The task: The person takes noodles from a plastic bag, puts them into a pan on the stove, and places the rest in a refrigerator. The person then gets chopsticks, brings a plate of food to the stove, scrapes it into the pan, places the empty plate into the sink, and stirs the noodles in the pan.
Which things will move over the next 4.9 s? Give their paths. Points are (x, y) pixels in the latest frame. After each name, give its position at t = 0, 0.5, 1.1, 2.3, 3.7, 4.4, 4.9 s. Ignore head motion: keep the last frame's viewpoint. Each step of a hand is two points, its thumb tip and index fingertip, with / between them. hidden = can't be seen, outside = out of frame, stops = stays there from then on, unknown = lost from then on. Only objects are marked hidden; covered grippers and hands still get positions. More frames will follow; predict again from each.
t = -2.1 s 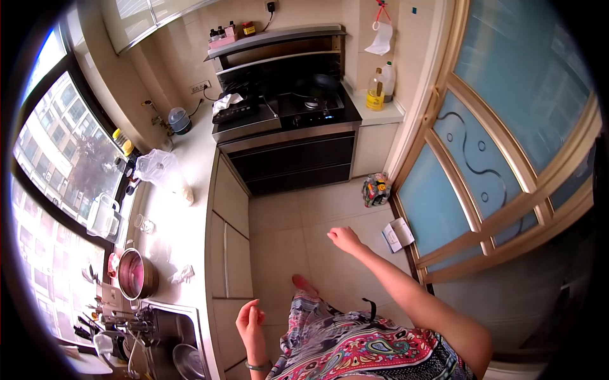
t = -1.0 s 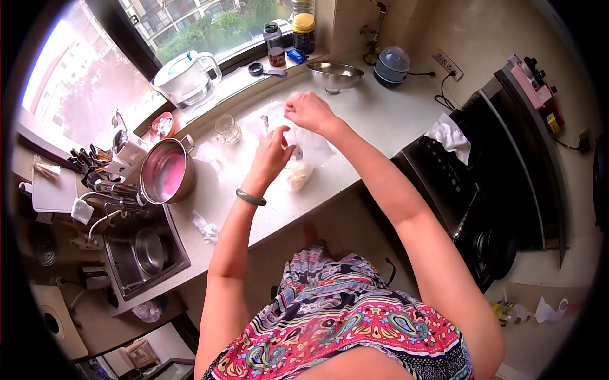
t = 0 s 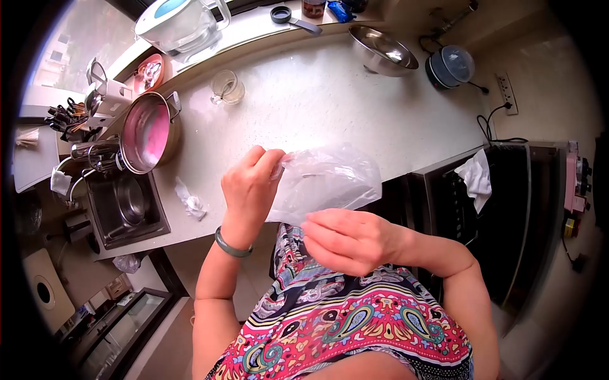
translucent plastic bag of noodles: (325, 180) (339, 176) (315, 189) (289, 211) (315, 206) (330, 220) (375, 291)
bundle of white noodles: hidden hidden (291, 171) (301, 185) (300, 195) (309, 203) (393, 253)
left hand: (285, 166)/(279, 157) (304, 171)/(306, 144) (270, 169)/(268, 161) (283, 173)/(282, 166) (270, 205)/(271, 201) (273, 225)/(284, 202) (348, 251)/(377, 224)
right hand: (322, 247)/(313, 238) (282, 181)/(278, 172) (292, 182)/(289, 171) (293, 180)/(293, 178) (322, 216)/(321, 198) (309, 225)/(319, 195) (384, 277)/(407, 244)

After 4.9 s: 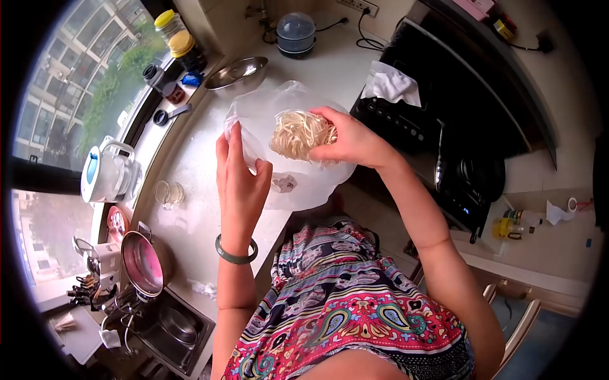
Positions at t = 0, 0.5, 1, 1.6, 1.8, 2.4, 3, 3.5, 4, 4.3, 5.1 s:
translucent plastic bag of noodles: (285, 161) (321, 111) (287, 123) (293, 130) (294, 134) (254, 189) (284, 98) (336, 102) (459, 224) (378, 298) outside
bundle of white noodles: (301, 135) (462, 102) (462, 162) (489, 145) stops
left hand: (253, 162)/(238, 121) (269, 138)/(267, 90) (230, 149)/(228, 98) (235, 170)/(226, 112) (236, 177)/(222, 120) (199, 207)/(172, 154) (219, 90)/(209, 41) (286, 163)/(270, 128) (387, 208)/(385, 219) (409, 302)/(411, 306) outside
right hand: (312, 157)/(309, 121) (483, 118)/(469, 95) (465, 166)/(471, 154) (496, 139)/(489, 148) (450, 131)/(446, 133) (321, 175)/(320, 162) (275, 146)/(274, 126) (330, 162)/(323, 136) (430, 241)/(433, 229) (391, 317)/(403, 309) outside

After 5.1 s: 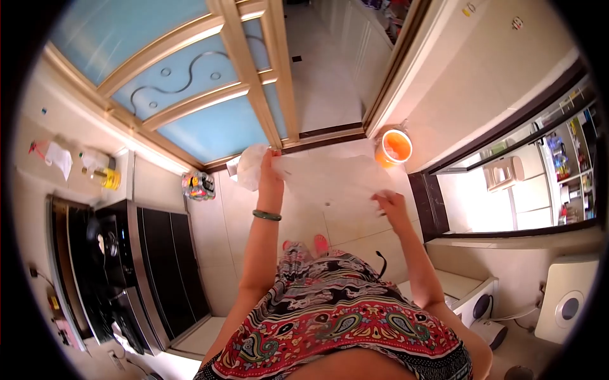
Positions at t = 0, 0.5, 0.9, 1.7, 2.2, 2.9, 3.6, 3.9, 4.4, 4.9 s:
translucent plastic bag of noodles: (304, 179) (375, 109) (349, 38) (335, 12) outside outside outside outside (206, 8) (176, 22)
left hand: (267, 151)/(271, 147) (342, 128)/(345, 128) (349, 38)/(348, 37) (327, 19)/(325, 19) outside outside outside outside (210, 8)/(207, 10) (173, 36)/(169, 42)
right hand: (377, 198)/(372, 199) (406, 72)/(406, 75) (360, 61)/(360, 64) (344, 15)/(343, 12) (341, 1)/outside outside outside outside (210, 8)/(208, 12) (179, 21)/(176, 24)

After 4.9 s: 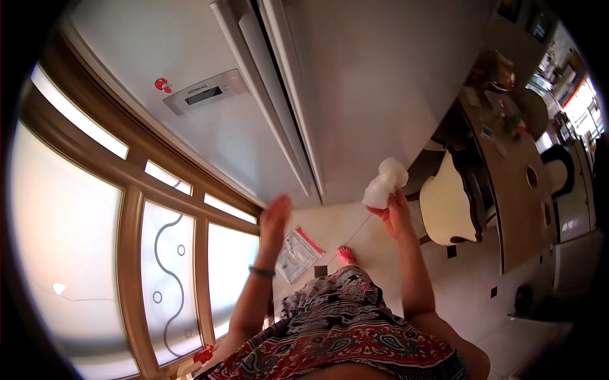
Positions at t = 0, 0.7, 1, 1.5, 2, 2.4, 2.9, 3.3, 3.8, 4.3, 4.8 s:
translucent plastic bag of noodles: (385, 183) (365, 218) (335, 206) (294, 174) (292, 156) (291, 172) (290, 157) (288, 164) hidden hidden hidden
silver refrigerator door with display panel: (209, 109) (222, 138) (182, 168) (184, 207) (200, 203) (204, 198) (206, 194) (208, 189) (164, 178) (183, 139) (210, 142)
clear freezer drawer: hidden hidden (293, 186) (293, 186) (293, 186) (287, 177) (280, 168) (280, 170) (283, 172) hidden hidden
left hand: (280, 208)/(282, 195) (222, 133)/(246, 133) (165, 203)/(178, 201) (158, 251)/(156, 247) (207, 263)/(207, 262) (213, 261)/(214, 261) (212, 259)/(213, 259) (200, 255)/(201, 254) (153, 226)/(154, 221) (228, 316)/(231, 307) outside/(286, 379)
right hand: (387, 190)/(384, 180) (370, 226)/(371, 219) (337, 218)/(334, 212) (293, 181)/(292, 174) (292, 164)/(291, 158) (291, 179)/(290, 172) (292, 164)/(291, 161) (289, 178)/(292, 179) (289, 222)/(291, 223) (326, 326)/(328, 324) (309, 340)/(311, 338)

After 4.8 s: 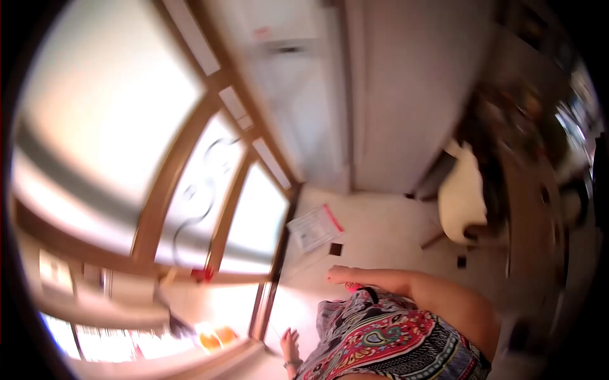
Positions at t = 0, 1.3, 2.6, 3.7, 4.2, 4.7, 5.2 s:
pair of wooden chopsticks: hidden hidden hidden (82, 188) (77, 183) (72, 177) (89, 178)
left hand: (288, 331)/(290, 328) (130, 286)/(131, 282) (87, 227)/(89, 226) (88, 222)/(89, 222) (88, 221)/(89, 221) (86, 215)/(87, 215) (91, 178)/(93, 180)
right hand: (329, 281)/(330, 281) (154, 271)/(159, 273) (79, 186)/(79, 184) (76, 195)/(78, 194) (76, 198)/(78, 197) (68, 174)/(70, 176) (86, 169)/(87, 172)

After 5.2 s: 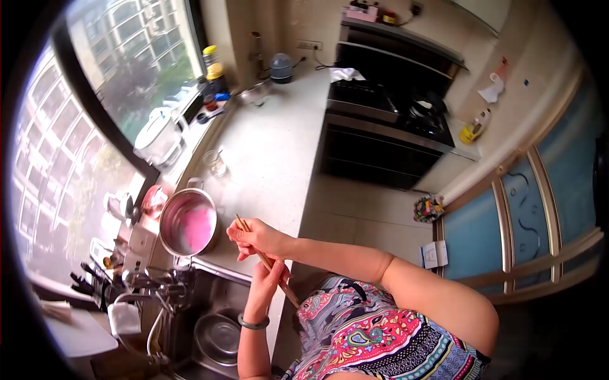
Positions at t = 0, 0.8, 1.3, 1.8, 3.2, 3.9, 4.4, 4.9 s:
pair of wooden chopsticks: (267, 261) (443, 130) (455, 107) (445, 101) (439, 100) (441, 103) (430, 97) (443, 102)
round stove knob: hidden (438, 101) (411, 115) (407, 116) (412, 113) stops
left hand: (281, 260)/(285, 264) (439, 129)/(442, 133) (410, 124)/(410, 115) (408, 124)/(408, 120) (412, 113)/(411, 111) stops
right hand: (232, 224)/(232, 236) (457, 136)/(451, 134) (462, 107)/(458, 108) (445, 102)/(445, 101) (439, 100)/(439, 99) (440, 103)/(440, 102) (429, 97)/(428, 96) (443, 104)/(443, 103)

